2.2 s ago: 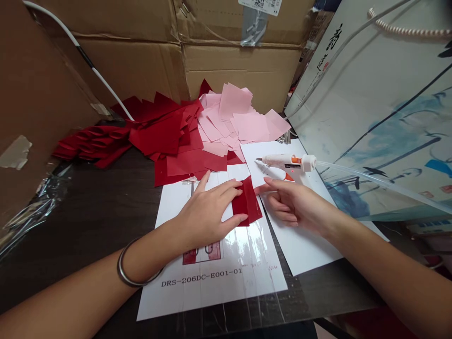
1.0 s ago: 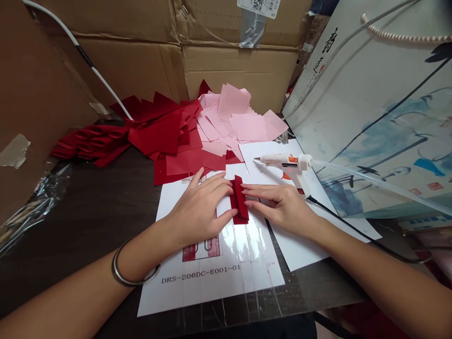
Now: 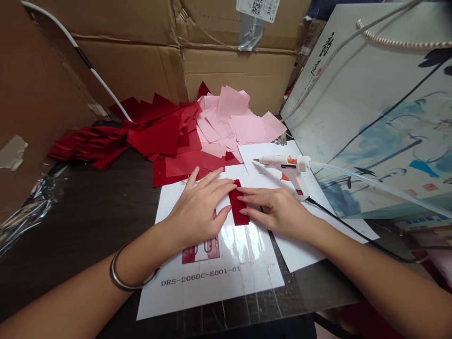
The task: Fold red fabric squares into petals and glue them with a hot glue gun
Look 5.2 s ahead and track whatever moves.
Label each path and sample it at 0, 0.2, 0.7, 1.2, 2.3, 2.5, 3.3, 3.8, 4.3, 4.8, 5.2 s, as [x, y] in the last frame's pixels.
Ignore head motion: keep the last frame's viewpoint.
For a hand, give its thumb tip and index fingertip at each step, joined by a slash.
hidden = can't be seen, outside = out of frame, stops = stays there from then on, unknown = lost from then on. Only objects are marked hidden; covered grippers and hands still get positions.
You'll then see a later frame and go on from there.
folded red fabric piece: [239, 202] [239, 203] [239, 201] [239, 202] [237, 200] [233, 200] [239, 201] [231, 193] [236, 197] [240, 203] [239, 204]
left hand: [226, 206]/[237, 190] [227, 206]/[239, 193] [230, 206]/[241, 196] [230, 206]/[239, 196] [233, 179]/[235, 180] [230, 180]/[233, 178] [241, 204]/[250, 197] [229, 181]/[217, 207] [236, 190]/[234, 203] [244, 204]/[257, 199] [243, 205]/[258, 203]
right hand: [245, 211]/[235, 199] [246, 211]/[235, 202] [257, 227]/[236, 220] [253, 226]/[239, 221] [231, 211]/[235, 224] [230, 215]/[232, 224] [240, 205]/[228, 204] [230, 219]/[231, 224] [233, 214]/[230, 212] [265, 207]/[253, 208] [265, 206]/[250, 207]

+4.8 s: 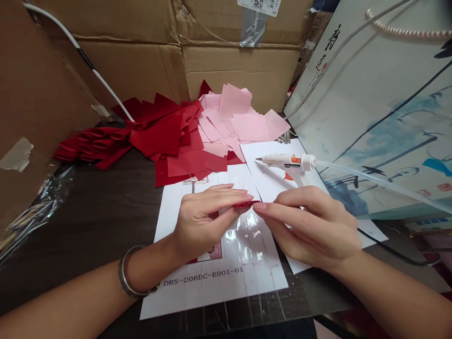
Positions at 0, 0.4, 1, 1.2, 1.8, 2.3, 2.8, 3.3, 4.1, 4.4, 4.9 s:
folded red fabric piece: [242, 204] [242, 205] [244, 206] [243, 206] [247, 215] [249, 216] [253, 219] [255, 218] [255, 218] [252, 216] [250, 215]
left hand: [246, 205]/[260, 201] [245, 206]/[260, 205] [247, 207]/[254, 207] [246, 207]/[254, 211] [243, 210]/[253, 218] [244, 213]/[253, 219] [245, 214]/[254, 221] [244, 212]/[256, 220] [244, 212]/[254, 222] [244, 213]/[253, 221] [249, 214]/[254, 221]
right hand: [267, 209]/[255, 210] [268, 207]/[252, 209] [268, 208]/[255, 209] [266, 208]/[255, 209] [259, 217]/[255, 218] [263, 218]/[262, 221] [258, 219]/[255, 223] [267, 197]/[266, 205] [259, 208]/[259, 213] [258, 210]/[255, 214] [257, 211]/[256, 217]

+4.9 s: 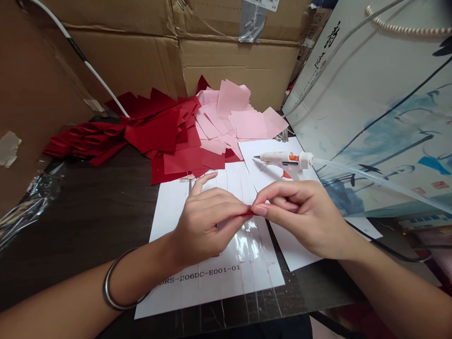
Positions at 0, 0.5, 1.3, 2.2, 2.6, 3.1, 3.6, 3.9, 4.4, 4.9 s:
folded red fabric piece: [247, 213] [243, 204] [234, 191] [250, 192] stops
left hand: [246, 212]/[251, 219] [242, 205]/[246, 207] [233, 186]/[231, 198] [232, 183]/[237, 182] [232, 186]/[238, 180] [232, 185]/[236, 178] [227, 187]/[236, 184] stops
right hand: [254, 209]/[253, 214] [261, 184]/[259, 193] [250, 187]/[251, 192] [251, 194]/[248, 194] [248, 195]/[245, 197] [250, 189]/[248, 194] [248, 190]/[244, 192] stops

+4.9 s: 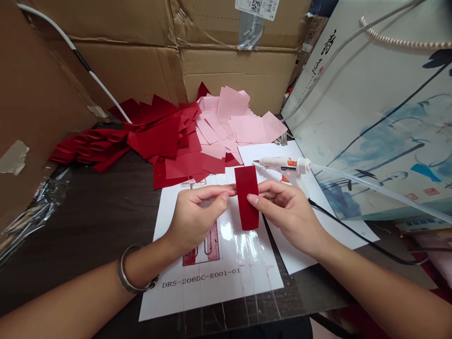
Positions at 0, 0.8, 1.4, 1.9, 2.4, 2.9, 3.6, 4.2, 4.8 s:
folded red fabric piece: [247, 198] [246, 198] [247, 197] [242, 201] [231, 201] [231, 203] [236, 208] [228, 207] [232, 189]
left hand: [228, 194]/[237, 193] [226, 195]/[237, 191] [227, 188]/[236, 183] [227, 183]/[227, 173] [231, 188]/[233, 191] [226, 184]/[227, 196] [228, 187]/[231, 183] [235, 189]/[239, 189] [233, 187]/[229, 181]
right hand: [249, 198]/[245, 198] [249, 197]/[245, 199] [251, 197]/[246, 199] [243, 200]/[244, 206] [228, 224]/[238, 232] [232, 228]/[245, 234] [235, 215]/[232, 220] [231, 226]/[232, 227] [231, 214]/[231, 213]

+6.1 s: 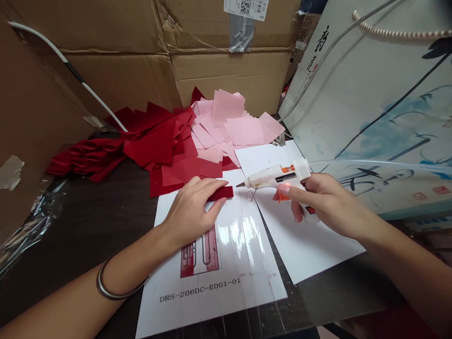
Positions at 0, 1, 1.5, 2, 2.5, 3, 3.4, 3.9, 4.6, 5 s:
folded red fabric piece: [221, 193] [223, 199] [224, 199] [224, 199] [224, 198] [223, 198] [221, 198] [220, 193] [226, 203] [235, 211]
white hot glue gun: [282, 178] [258, 186] [259, 187] [254, 187] [254, 187] [274, 184] [279, 169] stops
left hand: [224, 199]/[228, 183] [220, 200]/[222, 201] [220, 199]/[222, 201] [219, 200]/[222, 202] [220, 200]/[223, 202] [219, 197]/[222, 197] [220, 206]/[225, 191] [223, 197]/[226, 185] [225, 211]/[229, 198] [226, 216]/[233, 212]
right hand: [277, 186]/[298, 217] [258, 193]/[280, 211] [258, 194]/[285, 209] [252, 196]/[271, 207] [253, 195]/[265, 204] [270, 195]/[291, 216] [272, 174]/[266, 177] [275, 226]/[278, 214] [225, 227]/[223, 217] [245, 218]/[228, 211]

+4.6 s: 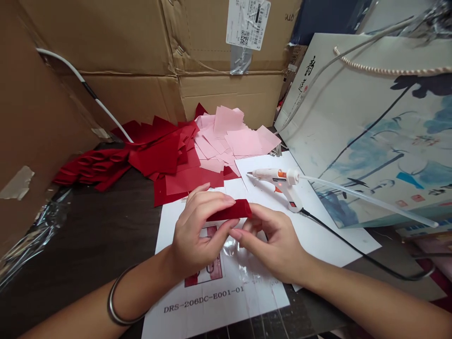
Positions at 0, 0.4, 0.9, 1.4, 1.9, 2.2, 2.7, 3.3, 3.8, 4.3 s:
folded red fabric piece: [232, 210] [240, 217] [244, 222] [239, 230] [240, 246] [242, 246] [238, 236] [236, 227] [235, 235] [237, 246]
left hand: [230, 218]/[235, 205] [232, 223]/[238, 218] [234, 224]/[241, 221] [233, 223]/[233, 227] [236, 226]/[237, 230] [233, 222]/[237, 230] [234, 217]/[234, 219] [247, 232]/[253, 228] [243, 233]/[250, 230] [238, 220]/[251, 209]
right hand: [231, 233]/[229, 224] [248, 225]/[234, 218] [250, 222]/[240, 220] [244, 221]/[242, 223] [247, 223]/[243, 231] [245, 223]/[243, 232] [241, 223]/[242, 224] [243, 229]/[237, 227] [239, 232]/[233, 234] [237, 236]/[237, 243]

